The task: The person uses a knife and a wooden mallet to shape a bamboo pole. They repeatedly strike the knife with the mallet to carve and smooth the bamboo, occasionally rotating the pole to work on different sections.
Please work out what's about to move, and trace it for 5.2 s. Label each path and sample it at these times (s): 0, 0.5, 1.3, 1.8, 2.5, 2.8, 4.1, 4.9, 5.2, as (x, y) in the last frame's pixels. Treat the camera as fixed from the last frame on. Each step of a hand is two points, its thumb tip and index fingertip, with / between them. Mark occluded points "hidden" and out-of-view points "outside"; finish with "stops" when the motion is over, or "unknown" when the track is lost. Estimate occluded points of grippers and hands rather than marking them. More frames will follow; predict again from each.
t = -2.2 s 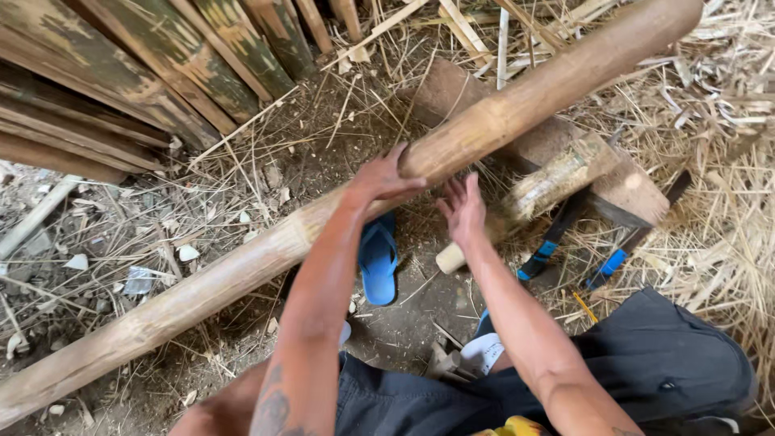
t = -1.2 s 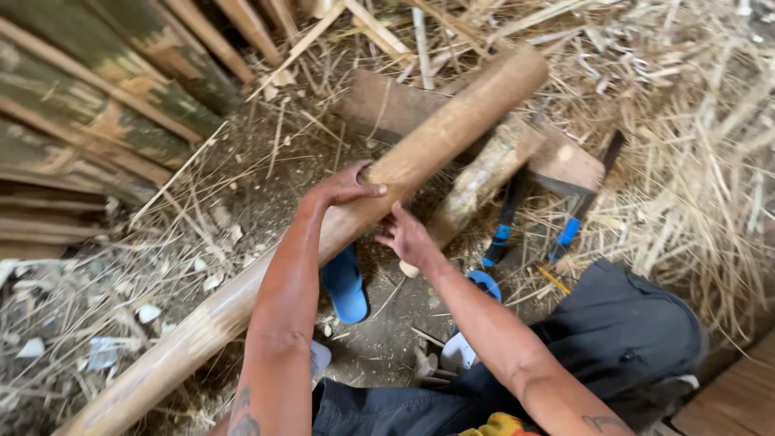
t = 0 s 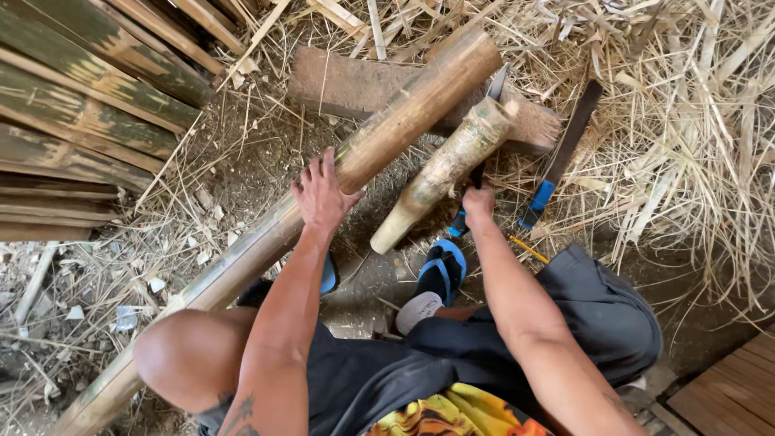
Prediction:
long bamboo pole: (285, 223) (276, 227) (200, 229) stops
machete with blue and black handle: (477, 173) (525, 119) (440, 123) (335, 136) (468, 105) (470, 108) hidden (309, 52) (301, 80)
wooden club mallet: (441, 173) (441, 173) (441, 173) (452, 160) (529, 92) (530, 95) (517, 59) (498, 61) (394, 139)
left hand: (362, 197)/(326, 147) (358, 193)/(324, 145) (420, 212)/(435, 198) (354, 135)/(345, 127) (514, 216)/(507, 195) (512, 224)/(507, 202) unknown
right hand: (469, 187)/(469, 183) (492, 140)/(497, 135) (488, 131)/(468, 121) (423, 184)/(443, 168) (508, 175)/(523, 144) (516, 171)/(530, 144) (518, 113)/(548, 34) (474, 99)/(516, 40) (400, 146)/(417, 82)

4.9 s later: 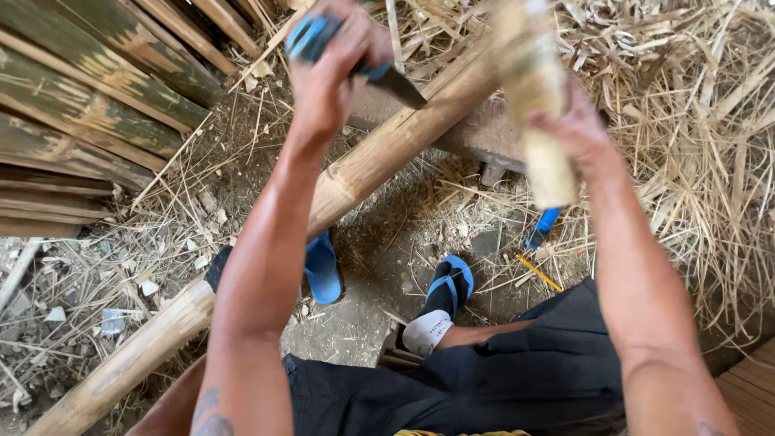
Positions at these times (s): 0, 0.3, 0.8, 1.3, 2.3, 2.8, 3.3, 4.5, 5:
machete with blue and black handle: (373, 70) (357, 97) (261, 120) (255, 138) (230, 142) (512, 101) (500, 115) (471, 7) (423, 22)
wooden club mallet: (536, 91) (422, 159) (552, 105) (369, 150) (475, 155) (530, 96) (531, 121) (573, 58) (480, 111)
left hand: (359, 35)/(366, 44) (353, 41)/(354, 58) (207, 85)/(209, 98) (209, 100)/(210, 109) (166, 74)/(172, 81) (567, 204)/(579, 183) (529, 219)/(537, 196) outside outside
right hand: (515, 125)/(555, 73) (437, 164)/(454, 105) (539, 102)/(576, 70) (389, 188)/(402, 141) (476, 209)/(503, 160) (506, 204)/(541, 159) (511, 208)/(546, 167) (553, 113)/(595, 22) (480, 152)/(501, 100)

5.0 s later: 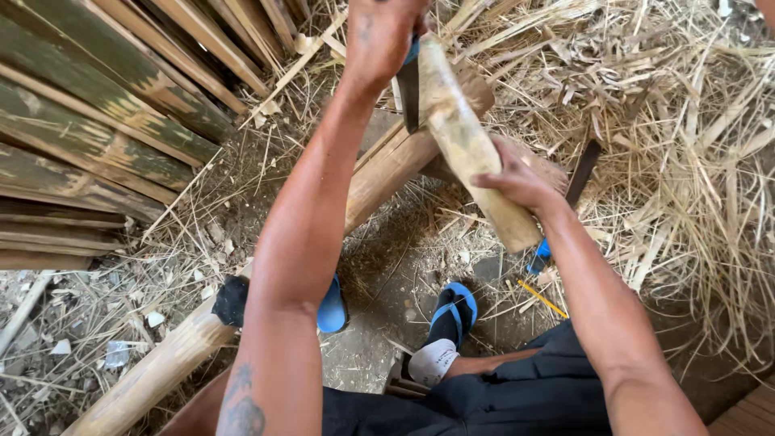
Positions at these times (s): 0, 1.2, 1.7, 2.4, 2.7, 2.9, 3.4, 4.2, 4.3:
machete with blue and black handle: (409, 67) (254, 135) (234, 144) (212, 170) (164, 226) (161, 224) (99, 202) (274, 219) (387, 151)
wooden club mallet: (469, 145) (349, 189) (428, 134) (343, 202) (353, 219) (357, 215) (382, 204) (503, 159) (515, 157)
left hand: outside/(414, 9) (216, 81)/(213, 93) (172, 99)/(178, 119) (142, 123)/(155, 128) (50, 220)/(81, 222) (70, 211)/(90, 218) outside/(30, 206) (300, 214)/(310, 192) (447, 227)/(437, 211)
right hand: (473, 180)/(490, 129) (368, 220)/(381, 169) (423, 179)/(454, 139) (358, 249)/(373, 202) (370, 268)/(384, 213) (376, 263)/(389, 211) (387, 250)/(405, 208) (487, 214)/(519, 170) (501, 211)/(527, 178)

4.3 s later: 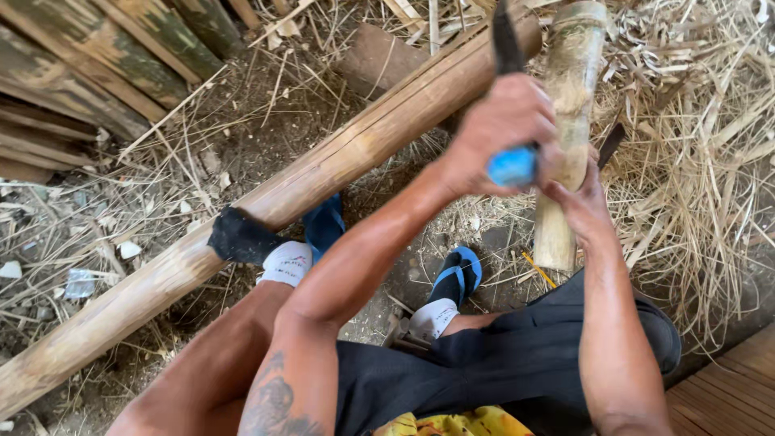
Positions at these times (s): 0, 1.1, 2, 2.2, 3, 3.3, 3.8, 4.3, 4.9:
machete with blue and black handle: (509, 73) (565, 105) (524, 59) (515, 48) (449, 101) (495, 88) (555, 60) (484, 69) (432, 130)
wooden club mallet: (569, 127) (569, 107) (583, 88) (627, 68) (510, 79) (566, 85) (573, 144) (495, 82) (496, 123)
left hand: (552, 164)/(549, 144) (595, 193)/(600, 179) outside (576, 37)/(557, 39) (471, 110)/(469, 90) (513, 102)/(510, 72) (558, 76)/(535, 62) (582, 75)/(562, 64) (448, 152)/(430, 119)
right hand: (547, 178)/(573, 151) (537, 195)/(584, 163) (572, 108)/(607, 59) (609, 83)/(665, 33) (507, 140)/(532, 92) (545, 105)/(569, 75) (555, 117)/(560, 78) (520, 134)/(524, 107) (489, 150)/(505, 109)

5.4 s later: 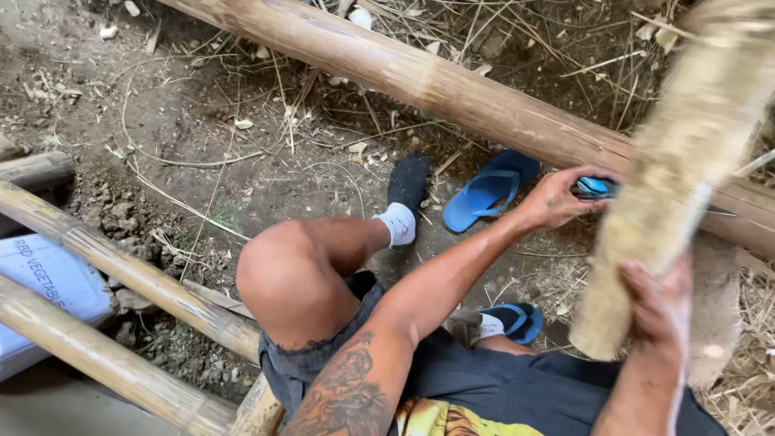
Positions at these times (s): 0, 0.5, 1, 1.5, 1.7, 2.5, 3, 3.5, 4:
machete with blue and black handle: (596, 188) (650, 175) (650, 175) (643, 155) (641, 159) (644, 170) (708, 268) (740, 213) (758, 214)
wooden club mallet: (672, 176) (548, 130) (543, 149) (554, 180) (562, 205) (724, 273) (684, 295) (713, 278) (723, 286)
left hand: (610, 208)/(618, 180) (480, 133)/(488, 129) (545, 124)/(547, 112) (580, 152)/(588, 124) (582, 151)/(586, 132) (615, 184)/(612, 161) (707, 302)/(750, 284) (748, 240)/(763, 223) (761, 256)/outside
right hand: (621, 261)/(654, 229) (530, 181)/(553, 160) (513, 200)/(554, 167) (532, 234)/(574, 201) (542, 265)/(586, 229) (666, 316)/(710, 308) (642, 294)/(701, 293) (658, 295)/(715, 300) (678, 302)/(726, 302)

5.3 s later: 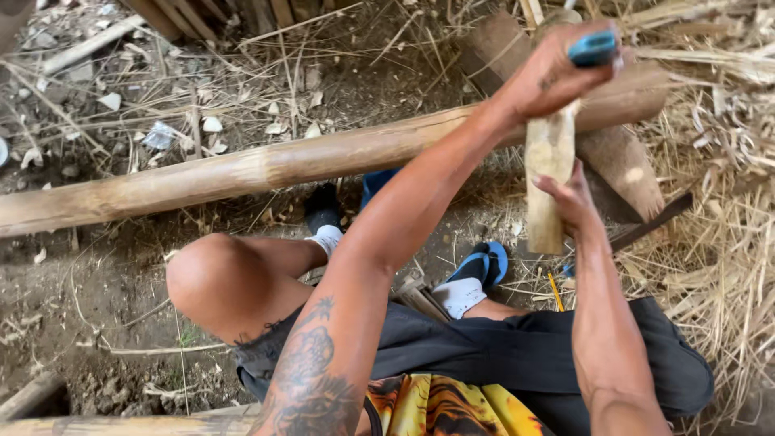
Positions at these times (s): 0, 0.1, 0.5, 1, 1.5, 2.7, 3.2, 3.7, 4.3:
machete with blue and black handle: (592, 51) (596, 46) (534, 74) (505, 52) (465, 48) (465, 83) (476, 91) (362, 61) (598, 91)
wooden club mallet: (550, 145) (549, 151) (639, 140) (532, 131) (681, 113) (465, 154) (464, 164) (515, 169) (619, 199)
left hand: (612, 71)/(606, 66) (621, 66)/(617, 61) (575, 48)/(567, 55) (543, 17)/(533, 25) (479, 7)/(474, 15) (504, 43)/(492, 46) (513, 75)/(518, 61) outside/(327, 19) (650, 92)/(636, 86)
right hand: (542, 183)/(565, 159) (541, 185)/(557, 162) (570, 183)/(597, 173) (526, 173)/(544, 153) (596, 138)/(624, 124) (454, 189)/(473, 168) (453, 192)/(465, 172) (497, 220)/(531, 197) (578, 234)/(602, 225)

